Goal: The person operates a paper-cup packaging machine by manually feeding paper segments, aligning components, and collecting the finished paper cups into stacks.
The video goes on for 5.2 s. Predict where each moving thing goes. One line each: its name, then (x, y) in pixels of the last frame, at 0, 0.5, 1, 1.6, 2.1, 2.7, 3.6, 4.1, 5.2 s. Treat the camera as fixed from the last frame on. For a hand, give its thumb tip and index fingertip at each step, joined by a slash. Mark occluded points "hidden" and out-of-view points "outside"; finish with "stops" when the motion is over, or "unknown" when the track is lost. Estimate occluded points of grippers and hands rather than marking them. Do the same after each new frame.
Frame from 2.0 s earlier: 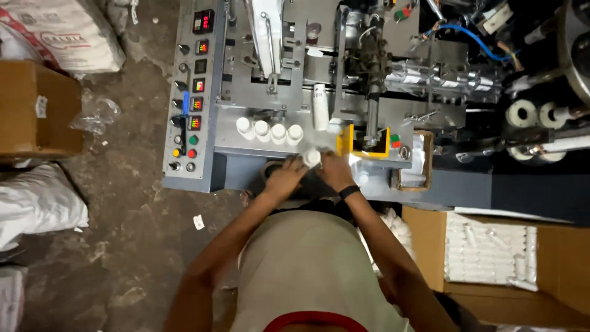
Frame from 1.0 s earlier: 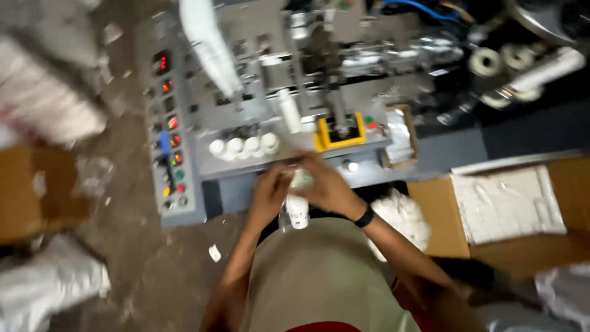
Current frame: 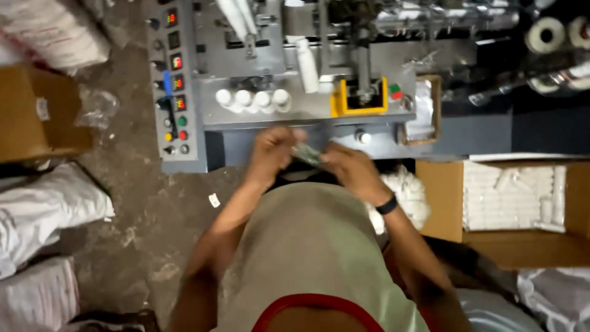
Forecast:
stack of white paper cups: (281, 100) (281, 100) (281, 100) (283, 117) (291, 136) (378, 155) hidden hidden hidden
stack of white paper cups: (263, 101) (263, 101) (263, 101) (263, 101) (263, 101) (263, 101) (263, 101) (263, 101) (300, 143)
clear plastic sleeve: (308, 154) (280, 138) (263, 145) (279, 124) (276, 133) (380, 154) hidden hidden hidden
clear plastic sleeve: hidden hidden hidden hidden hidden hidden (292, 131) (278, 140) (287, 143)
left hand: (296, 138)/(288, 149) (278, 149)/(271, 150) (277, 152)/(280, 151) (272, 149)/(272, 132) (268, 138)/(270, 122) (320, 159)/(319, 154) (285, 143)/(281, 144) (278, 157)/(282, 156) (261, 152)/(261, 139)
right hand: (329, 161)/(325, 157) (286, 160)/(285, 157) (285, 155)/(288, 152) (287, 137)/(283, 124) (266, 129)/(260, 113) (356, 168)/(354, 140) (329, 148)/(333, 138) (300, 159)/(292, 160) (238, 181)/(236, 174)

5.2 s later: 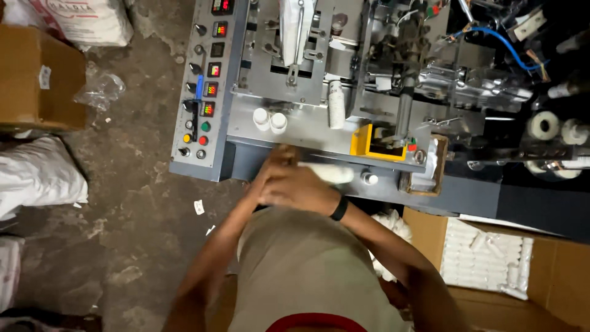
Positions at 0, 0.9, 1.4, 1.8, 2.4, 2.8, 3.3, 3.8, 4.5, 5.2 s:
stack of white paper cups: (327, 173) (495, 246) hidden hidden hidden hidden hidden hidden hidden hidden
stack of white paper cups: (278, 123) (278, 123) (278, 123) (278, 123) (273, 124) (285, 140) (304, 156) (350, 183) hidden hidden
stack of white paper cups: (336, 105) (336, 105) (336, 105) (336, 105) (336, 105) (336, 105) (336, 105) (336, 105) (340, 104) (302, 138)
stack of white paper cups: hidden hidden hidden hidden hidden hidden outside outside outside (494, 171)
clear plastic sleeve: (323, 173) (497, 246) hidden hidden hidden hidden hidden hidden hidden hidden
clear plastic sleeve: hidden hidden (368, 180) (347, 154) (273, 124) (280, 138) (308, 146) (374, 185) hidden hidden
left hand: (290, 174)/(293, 162) (356, 210)/(357, 197) (330, 154)/(330, 165) (329, 167)/(319, 170) (280, 158)/(279, 149) (273, 169)/(277, 154) (294, 147)/(302, 137) (368, 161)/(369, 159) (355, 117)/(344, 115) (315, 147)/(300, 135)
right hand: (273, 201)/(271, 193) (441, 215)/(436, 204) (413, 183)/(417, 175) (341, 176)/(341, 170) (290, 137)/(291, 130) (291, 155)/(288, 146) (311, 136)/(307, 126) (367, 189)/(384, 155) (576, 181)/outside unknown

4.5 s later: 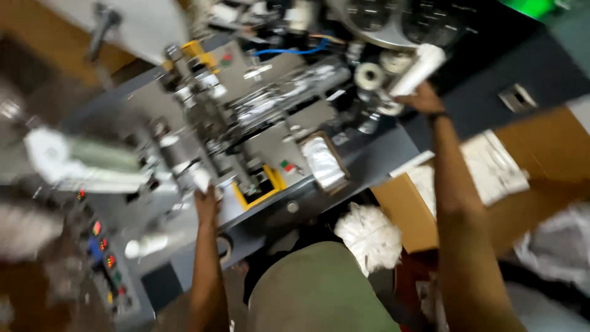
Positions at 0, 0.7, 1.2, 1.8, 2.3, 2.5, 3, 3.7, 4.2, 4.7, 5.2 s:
stack of white paper cups: (200, 178) (166, 244) (151, 250) stops
stack of white paper cups: (417, 72) (298, 163) (197, 240) (159, 278) (163, 230) (163, 231) (171, 241) stops
stack of white paper cups: hidden hidden hidden hidden (180, 256) (180, 249) (189, 251) (299, 212) (252, 238) (197, 226) (184, 225)
short stack of paper cups: (292, 207) (292, 207) (292, 207) (292, 207) (292, 207) (292, 207) (292, 207) (292, 207) (249, 236) (197, 271) (186, 274)
left hand: (210, 183)/(207, 185) (173, 248)/(152, 251) (152, 277)/(142, 278) outside/(138, 311) (137, 294)/(137, 281) (139, 282)/(136, 272) (120, 294)/(144, 277) (231, 261)/(234, 263) (220, 264)/(219, 260) (180, 281)/(184, 276) (170, 281)/(178, 276)

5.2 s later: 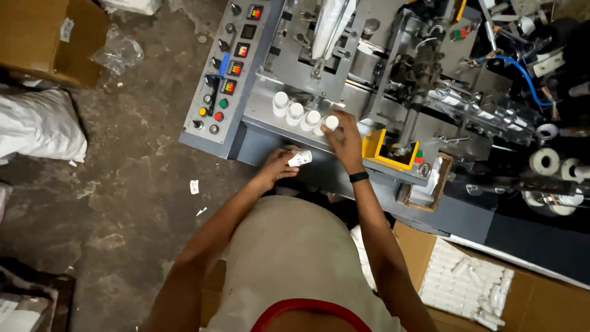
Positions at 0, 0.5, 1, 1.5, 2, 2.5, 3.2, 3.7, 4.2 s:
stack of white paper cups: (328, 124) (344, 141) stops
short stack of paper cups: (300, 159) (340, 174) (410, 207) (447, 209) (447, 209) (447, 209) (436, 212) (419, 212) (420, 212)
left hand: (293, 152)/(292, 154) (325, 163)/(330, 173) (349, 208)/(341, 202) (345, 227)/(344, 225) (356, 191)/(359, 175) (331, 185)/(333, 172) (393, 215)/(390, 204) (389, 215)/(386, 210) (404, 217)/(390, 199)
right hand: (322, 129)/(333, 111) (347, 172)/(349, 160) (387, 206)/(393, 197) (444, 217)/(450, 209) (451, 218)/(451, 214) (443, 223)/(445, 214) (442, 223)/(441, 217) stops

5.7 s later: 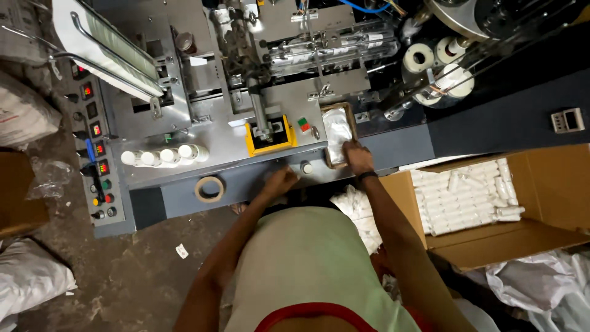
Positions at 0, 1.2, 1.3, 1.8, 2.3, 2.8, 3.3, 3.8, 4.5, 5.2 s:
clear plastic sleeve: (338, 134) (238, 162) (217, 164) (141, 171) (130, 172) (44, 133) (168, 162) (159, 172) (144, 166) (163, 178)
left hand: (299, 178)/(294, 176) (239, 163)/(240, 160) (222, 166)/(223, 166) (93, 176)/(97, 175) (70, 160)/(96, 161) (119, 163)/(130, 160) (162, 182)/(156, 167) (164, 177)/(151, 164) (153, 177)/(147, 182) (185, 188)/(186, 187)
right hand: (348, 151)/(348, 147) (242, 159)/(245, 135) (226, 170)/(228, 148) (209, 150)/(214, 145) (204, 158)/(207, 151) (207, 160)/(213, 156) (194, 149)/(205, 152) (177, 174)/(177, 169) (174, 179)/(170, 170) (199, 185)/(184, 183)

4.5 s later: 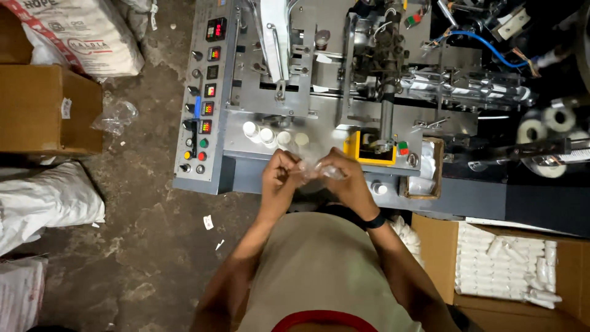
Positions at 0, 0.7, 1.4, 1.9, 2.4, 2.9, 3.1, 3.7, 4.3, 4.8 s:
stack of white paper cups: (301, 141) (301, 141) (307, 156) (352, 192) (378, 198) (544, 273) outside hidden hidden hidden
clear plastic sleeve: (312, 159) (298, 171) (308, 150) (343, 193) (388, 187) (548, 271) outside hidden hidden hidden
clear plastic sleeve: hidden hidden hidden hidden hidden hidden (499, 216) (384, 189) (356, 157) (343, 151)
left hand: (300, 168)/(295, 171) (303, 185)/(301, 184) (299, 185)/(299, 166) (310, 190)/(314, 179) (373, 178)/(374, 156) (427, 226)/(430, 219) (425, 229)/(427, 213) (373, 159)/(370, 157) (339, 175)/(339, 169) (321, 180)/(322, 177)
right hand: (317, 177)/(320, 168) (321, 187)/(307, 181) (319, 173)/(312, 168) (303, 213)/(303, 205) (403, 181)/(400, 167) (463, 238)/(463, 222) (496, 229)/(503, 211) (398, 195)/(392, 180) (350, 159)/(359, 159) (344, 145)/(356, 150)

